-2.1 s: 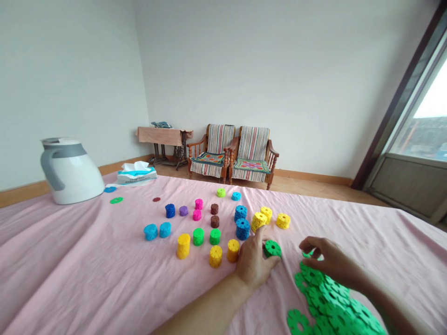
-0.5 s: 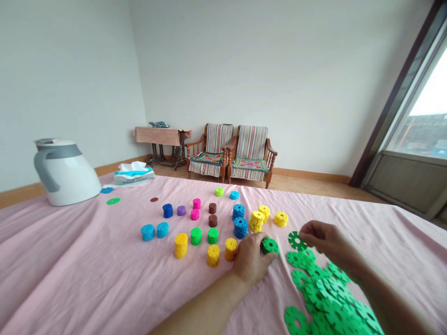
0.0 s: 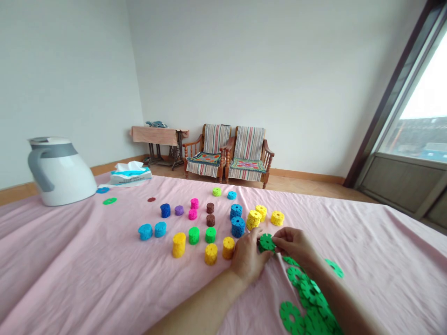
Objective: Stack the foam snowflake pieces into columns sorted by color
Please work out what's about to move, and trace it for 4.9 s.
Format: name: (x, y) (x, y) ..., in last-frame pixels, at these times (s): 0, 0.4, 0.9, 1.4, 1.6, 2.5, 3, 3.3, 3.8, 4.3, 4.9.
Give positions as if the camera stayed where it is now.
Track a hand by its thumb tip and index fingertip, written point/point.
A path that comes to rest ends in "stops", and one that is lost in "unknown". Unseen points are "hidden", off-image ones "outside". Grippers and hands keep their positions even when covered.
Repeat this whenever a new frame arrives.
green snowflake piece: hidden (295, 256) (297, 256) (280, 238) (268, 240) (267, 242) (267, 243) (266, 244) hidden hidden hidden
green snowflake piece: hidden hidden hidden hidden hidden (295, 258) (295, 253) (277, 236) (268, 242) stops
left hand: (272, 254)/(265, 228) (273, 254)/(266, 233) (274, 252)/(270, 239) stops
right hand: (271, 238)/(275, 241) (283, 236)/(285, 241) (300, 265)/(289, 254) (282, 236)/(286, 240) (272, 235)/(277, 240) (283, 238)/(285, 239) (300, 260)/(298, 255) (280, 235)/(281, 237) (279, 235)/(279, 237) (302, 253)/(303, 251) (301, 251)/(303, 249)

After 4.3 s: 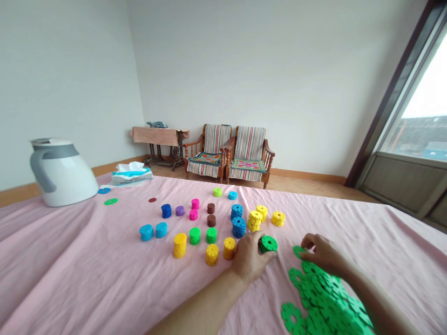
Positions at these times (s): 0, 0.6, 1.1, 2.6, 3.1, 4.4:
green snowflake piece: (300, 252) (301, 252) (270, 239) stops
left hand: (276, 254)/(272, 242) (273, 258)/(271, 243) (278, 250)/(273, 244) (267, 257)/(268, 243) (268, 256)/(266, 237) (279, 254)/(270, 230)
right hand: (304, 253)/(304, 252) (302, 251)/(304, 249) (273, 235)/(278, 240) (272, 240)/(278, 255) (276, 238)/(277, 253) (303, 258)/(303, 257)

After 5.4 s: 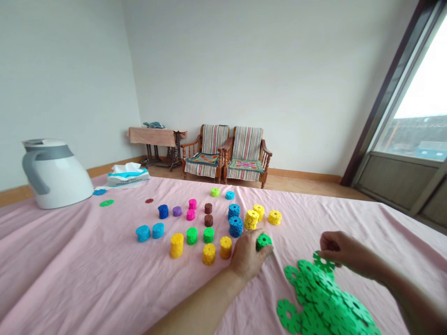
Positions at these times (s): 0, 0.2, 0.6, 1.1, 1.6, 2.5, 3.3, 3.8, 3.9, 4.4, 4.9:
green snowflake piece: (323, 261) (287, 234) (265, 237) stops
left hand: (273, 248)/(268, 232) (273, 249)/(267, 231) (275, 249)/(268, 239) (273, 251)/(265, 230) (269, 252)/(263, 236) (266, 255)/(264, 237) (263, 252)/(261, 232) (265, 246)/(264, 234) (265, 246)/(264, 234) (257, 247)/(260, 228) outside/(299, 314)
right hand: (318, 254)/(325, 256) (288, 230)/(294, 234) (268, 232)/(273, 236) (272, 235)/(274, 239) (278, 244)/(273, 245) (278, 252)/(269, 246) (273, 252)/(268, 247) (270, 245)/(265, 243) (270, 244)/(265, 243) (280, 238)/(277, 238) (332, 294)/(321, 282)

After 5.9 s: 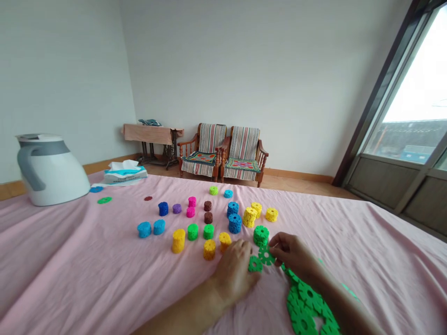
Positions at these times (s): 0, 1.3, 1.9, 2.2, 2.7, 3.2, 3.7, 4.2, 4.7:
green snowflake piece: (267, 255) (254, 264) stops
left hand: (256, 274)/(255, 262) (254, 245)/(255, 222) (253, 251)/(255, 221) (253, 251)/(257, 221) (244, 231)/(247, 212) (230, 222)/(230, 202) (231, 224)/(231, 204) (234, 225)/(234, 206) (234, 224)/(235, 206)
right hand: (270, 251)/(270, 252) (272, 246)/(267, 251) (271, 248)/(267, 249) (273, 246)/(268, 240) (265, 246)/(253, 228) (260, 246)/(252, 243) (260, 244)/(253, 242) (269, 248)/(252, 229) (268, 246)/(254, 236)

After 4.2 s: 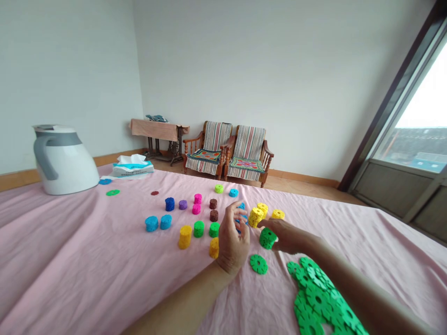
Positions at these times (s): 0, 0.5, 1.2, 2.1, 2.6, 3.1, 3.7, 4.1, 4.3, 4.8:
small yellow snowflake piece: hidden hidden hidden (235, 260) (236, 260) (244, 239) (232, 235) stops
left hand: (242, 224)/(244, 205) (242, 223)/(244, 205) (252, 228)/(258, 218) (232, 219)/(244, 206) (226, 227)/(227, 229) (227, 240)/(230, 235) (227, 238)/(235, 225) (231, 234)/(233, 223) (219, 203)/(220, 202) (208, 196)/(211, 199)
right hand: (276, 249)/(258, 229) (274, 247)/(260, 237) (286, 233)/(277, 222) (276, 255)/(269, 253) (238, 263)/(237, 263) (248, 241)/(248, 244) (237, 236)/(239, 237) (243, 233)/(242, 234) (244, 245)/(231, 228) (236, 251)/(222, 243)

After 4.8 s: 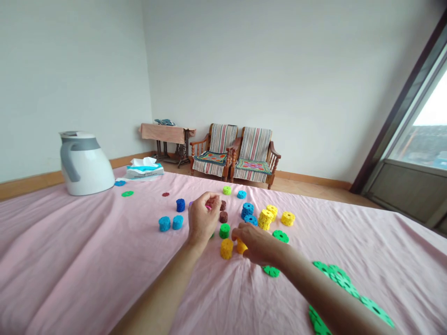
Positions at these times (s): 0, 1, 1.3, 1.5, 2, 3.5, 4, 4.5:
green snowflake piece: hidden hidden hidden hidden hidden hidden (330, 327) (296, 271)
left hand: (220, 197)/(222, 200) (217, 196)/(219, 201) (217, 196)/(219, 200) (217, 196)/(219, 201) (228, 212)/(234, 210) (264, 277)/(276, 282) outside outside
right hand: (247, 252)/(233, 243) (246, 251)/(232, 242) (246, 248)/(234, 246) (246, 248)/(234, 246) (255, 248)/(239, 233) (322, 297)/(306, 287) outside/(325, 323) (295, 267)/(302, 271)

